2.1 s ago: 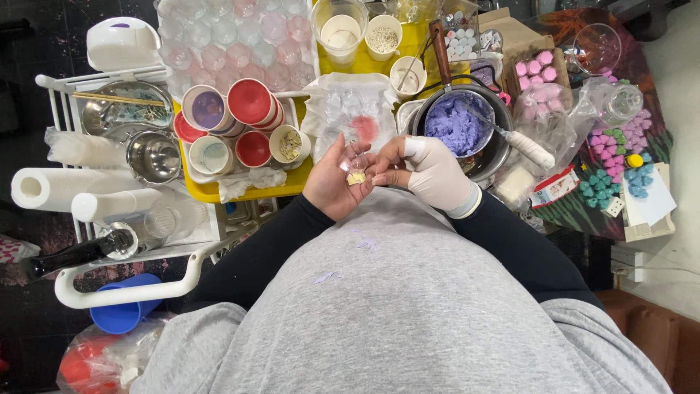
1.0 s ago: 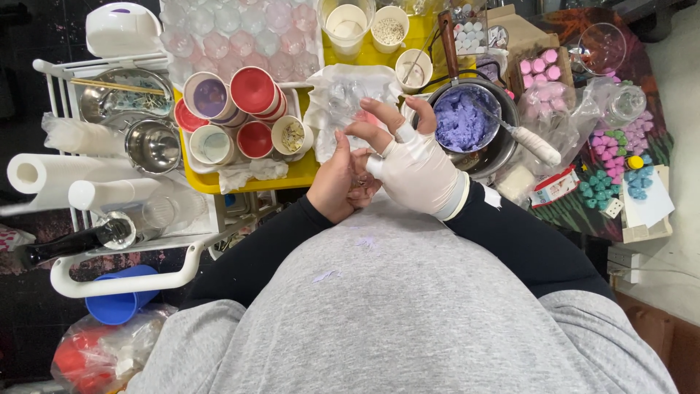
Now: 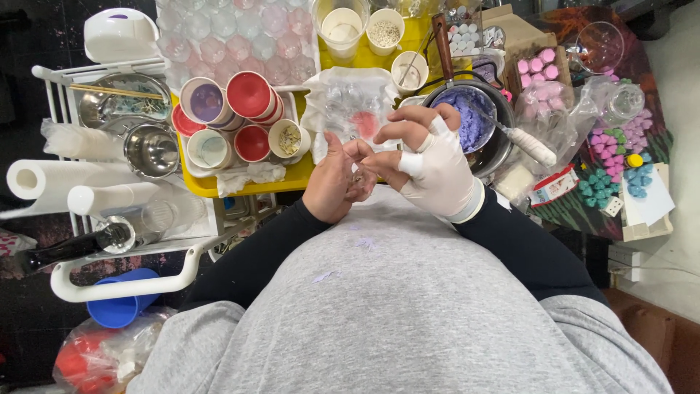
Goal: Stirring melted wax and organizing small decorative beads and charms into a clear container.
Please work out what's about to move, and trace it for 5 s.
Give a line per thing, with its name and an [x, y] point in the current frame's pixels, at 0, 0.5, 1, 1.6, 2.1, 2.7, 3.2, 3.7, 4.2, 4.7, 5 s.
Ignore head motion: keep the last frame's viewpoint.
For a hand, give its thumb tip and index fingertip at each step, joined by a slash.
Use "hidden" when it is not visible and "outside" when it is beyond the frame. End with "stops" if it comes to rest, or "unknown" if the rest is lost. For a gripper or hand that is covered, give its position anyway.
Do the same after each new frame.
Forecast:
small clear container: [360, 178] [357, 176] [350, 172] [353, 173] [340, 163] [326, 163] [303, 164] [304, 168] [324, 167] [344, 168] [349, 167]
left hand: [323, 130]/[368, 163] [325, 132]/[368, 157] [327, 134]/[364, 159] [330, 134]/[367, 160] [315, 136]/[348, 141] [298, 137]/[330, 142] [282, 137]/[309, 146] [285, 139]/[308, 151] [319, 144]/[329, 155] [341, 136]/[357, 151] [346, 139]/[356, 154]
right hand: [374, 173]/[370, 164] [364, 173]/[362, 165] [361, 176]/[361, 170] [364, 176]/[364, 167] [349, 183]/[351, 171] [362, 158]/[364, 148] [368, 153]/[364, 152] [368, 151]/[368, 150] [359, 135]/[362, 131] [360, 135]/[363, 131] [361, 145]/[363, 141]

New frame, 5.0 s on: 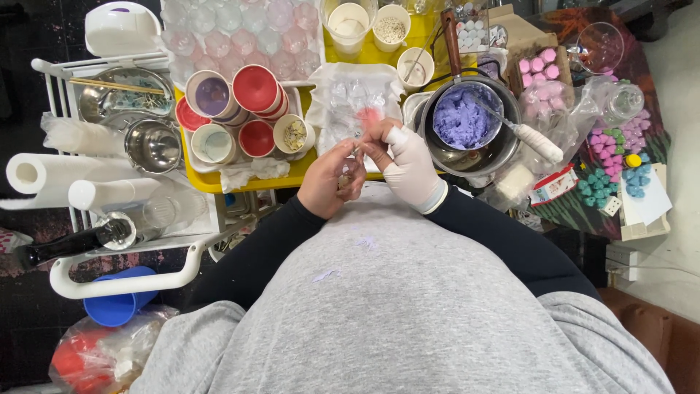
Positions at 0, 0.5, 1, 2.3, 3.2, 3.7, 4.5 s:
tiny silver metal charm: [358, 140] [357, 143] [360, 145] [362, 152] [351, 171] hidden hidden
left hand: [347, 141]/[357, 156] [350, 146]/[363, 156] [353, 147]/[362, 159] [357, 150]/[370, 159] [323, 132]/[363, 160] stops
right hand: [363, 147]/[365, 142] [359, 151]/[365, 148] [364, 149]/[366, 150] [368, 158]/[374, 150] [362, 183]/[362, 174] [360, 180]/[362, 173] [355, 179]/[360, 171]

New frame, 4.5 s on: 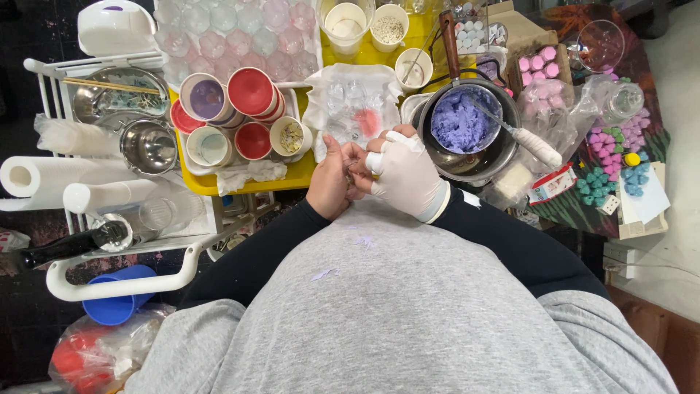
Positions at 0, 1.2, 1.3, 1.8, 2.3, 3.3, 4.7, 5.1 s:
small clear container: [350, 175] [346, 164] [347, 163] [348, 161] [354, 154] hidden hidden hidden
left hand: [323, 134]/[361, 161] [311, 132]/[352, 145] [312, 131]/[352, 147] [313, 131]/[353, 143] [320, 129]/[363, 132] [392, 115]/[399, 134] [383, 120]/[381, 125] [376, 111]/[377, 113]
right hand: [354, 178]/[360, 170] [351, 172]/[354, 158] [354, 171]/[362, 164] [353, 177]/[357, 150] [356, 170]/[359, 127] [413, 159]/[414, 122] [436, 169]/[448, 127] [425, 173]/[434, 129]

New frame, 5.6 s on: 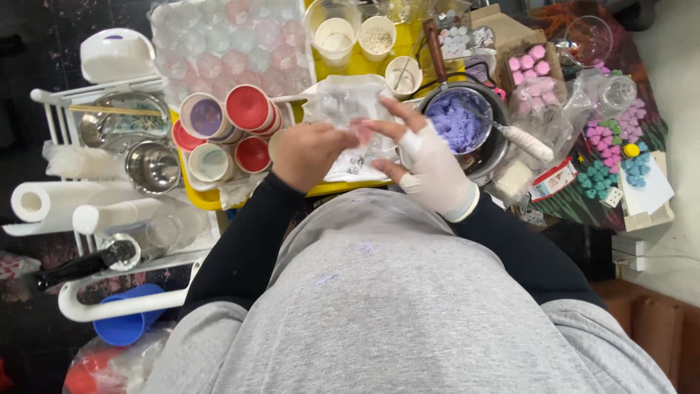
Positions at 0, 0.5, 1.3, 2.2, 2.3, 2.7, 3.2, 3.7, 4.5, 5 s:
small clear container: hidden hidden [256, 202] [274, 195] [283, 192] hidden hidden hidden hidden [302, 178]
tiny white bead piece: hidden hidden hidden hidden [309, 157] [331, 164] [333, 160] [313, 165] [324, 156] [329, 163]
left hand: [348, 143]/[356, 143] [298, 158]/[326, 154] [235, 171]/[257, 185] [269, 173]/[280, 180] [281, 172]/[292, 175] [322, 162]/[331, 169] [323, 162]/[330, 170] [304, 168]/[311, 175] [275, 150]/[271, 147] [329, 174]/[328, 168]
right hand: [373, 165]/[370, 123] [323, 191]/[320, 162] [311, 155]/[306, 147] [308, 160]/[312, 148] [311, 163]/[318, 151] [329, 176]/[335, 162] [331, 170]/[341, 157] [322, 164]/[320, 162] [332, 158]/[331, 155] [336, 159]/[337, 161]

